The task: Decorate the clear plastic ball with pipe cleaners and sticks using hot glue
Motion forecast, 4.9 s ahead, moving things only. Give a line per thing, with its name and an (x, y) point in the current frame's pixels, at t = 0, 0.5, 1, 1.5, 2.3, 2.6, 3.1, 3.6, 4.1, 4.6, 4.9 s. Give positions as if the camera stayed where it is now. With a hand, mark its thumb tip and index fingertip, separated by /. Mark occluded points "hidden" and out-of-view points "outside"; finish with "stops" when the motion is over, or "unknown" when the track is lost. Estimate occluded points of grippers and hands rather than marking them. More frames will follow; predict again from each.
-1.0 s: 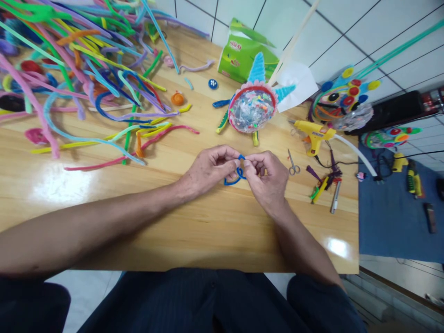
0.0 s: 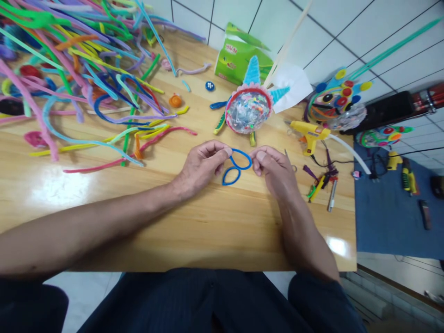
blue pipe cleaner loop: (241, 159) (241, 156) (241, 157) (241, 160) (241, 158) (241, 158) (242, 154) (245, 163) (252, 171) stops
left hand: (236, 151)/(228, 156) (239, 149)/(227, 154) (240, 149)/(228, 154) (241, 152)/(229, 156) (239, 151)/(230, 155) (240, 153)/(230, 157) (239, 153)/(227, 154) (245, 167)/(231, 165) (253, 179)/(235, 174) stops
right hand: (252, 151)/(248, 158) (248, 159)/(246, 163) (251, 154)/(247, 165) (250, 153)/(247, 167) (248, 152)/(248, 161) (250, 148)/(248, 159) (240, 161)/(243, 145) (241, 166)/(244, 150) (249, 174)/(254, 151) (250, 175)/(253, 152) (250, 174)/(256, 155)

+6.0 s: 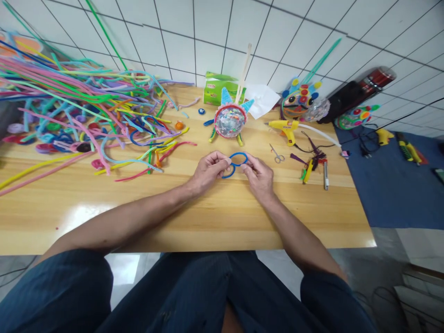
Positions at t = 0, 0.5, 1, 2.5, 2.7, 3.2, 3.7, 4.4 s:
blue pipe cleaner loop: (228, 172) (228, 172) (227, 171) (241, 165) stops
left hand: (236, 161)/(227, 164) (235, 158)/(229, 163) (220, 168)/(219, 171) (238, 168)/(230, 163) (237, 170)/(229, 162) (238, 171)/(229, 163) (237, 171)/(228, 162) (234, 169)/(230, 163)
right hand: (242, 164)/(237, 154) (245, 158)/(245, 152) (240, 164)/(240, 160) (244, 160)/(243, 158) (244, 161)/(243, 158) (245, 159)/(246, 160) stops

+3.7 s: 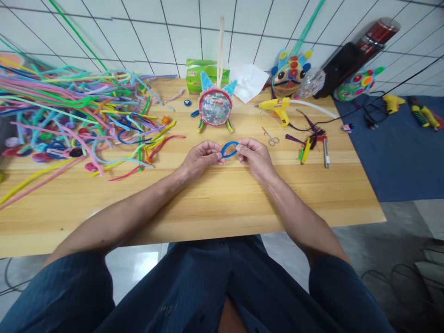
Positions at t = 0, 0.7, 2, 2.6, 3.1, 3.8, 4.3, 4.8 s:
blue pipe cleaner loop: (230, 149) (230, 149) (227, 149) (225, 148) (229, 152) (228, 148) (229, 145) (238, 138)
left hand: (226, 157)/(218, 150) (224, 156)/(219, 151) (215, 148)/(213, 146) (227, 152)/(216, 159) (229, 150)/(217, 158) (224, 146)/(219, 156) (227, 151)/(219, 156) (215, 145)/(214, 147)
right hand: (232, 146)/(235, 146) (231, 146)/(237, 148) (234, 152)/(230, 145) (234, 142)/(234, 146) (232, 152)/(231, 150) (233, 145)/(235, 148) (233, 141)/(236, 144) (244, 136)/(246, 142)

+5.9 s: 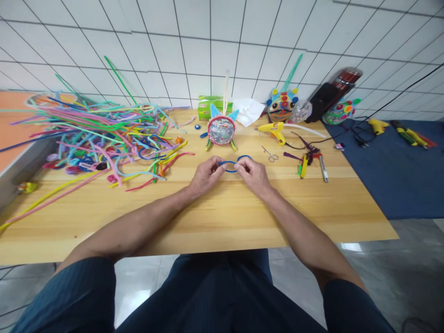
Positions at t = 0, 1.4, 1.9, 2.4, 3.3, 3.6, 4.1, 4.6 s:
blue pipe cleaner loop: (228, 166) (221, 127) (218, 130) (219, 131) (219, 132) (242, 137) (242, 144) (242, 144)
yellow hot glue gun: (274, 130) (274, 130) (274, 130) (274, 130) (274, 130) (274, 130) (274, 130) (271, 119)
left hand: (227, 166)/(225, 168) (213, 127)/(210, 134) (224, 140)/(212, 121) unknown
right hand: (233, 166)/(236, 170) (230, 128)/(233, 133) (227, 132)/(226, 134) (226, 131)/(226, 135) (227, 132)/(227, 134) (246, 132)/(247, 135) (275, 140)/(285, 135) (265, 126)/(265, 128)

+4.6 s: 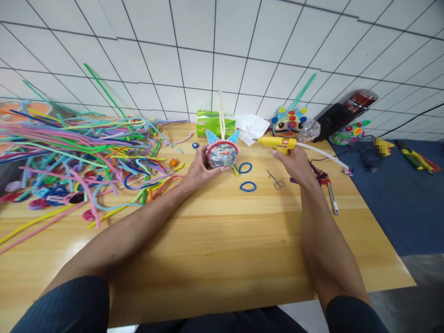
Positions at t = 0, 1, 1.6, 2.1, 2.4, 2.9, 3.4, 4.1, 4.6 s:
yellow hot glue gun: (280, 143) (251, 148) (251, 149) stops
right hand: (272, 151)/(271, 150) (247, 157)/(245, 154) (247, 158)/(246, 156) (248, 159)/(246, 156) (247, 157)/(245, 152) (249, 160)/(250, 160) (249, 162)/(255, 164) stops

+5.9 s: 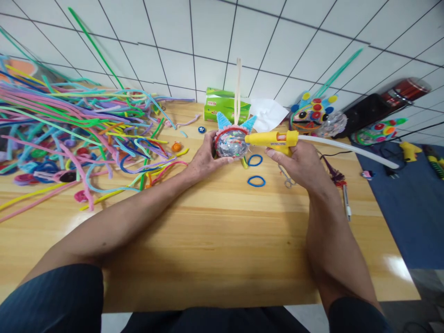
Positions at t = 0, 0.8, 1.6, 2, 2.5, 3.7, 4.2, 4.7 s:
yellow hot glue gun: (275, 140) (272, 142) (272, 141) (271, 142) (270, 143) (259, 159) (254, 161) (257, 158)
right hand: (265, 151)/(267, 152) (264, 154)/(270, 159) (264, 152)/(270, 155) (264, 154)/(275, 160) (265, 154)/(267, 156) (253, 165)/(257, 166) (260, 166)/(256, 164) (263, 162)/(259, 160)

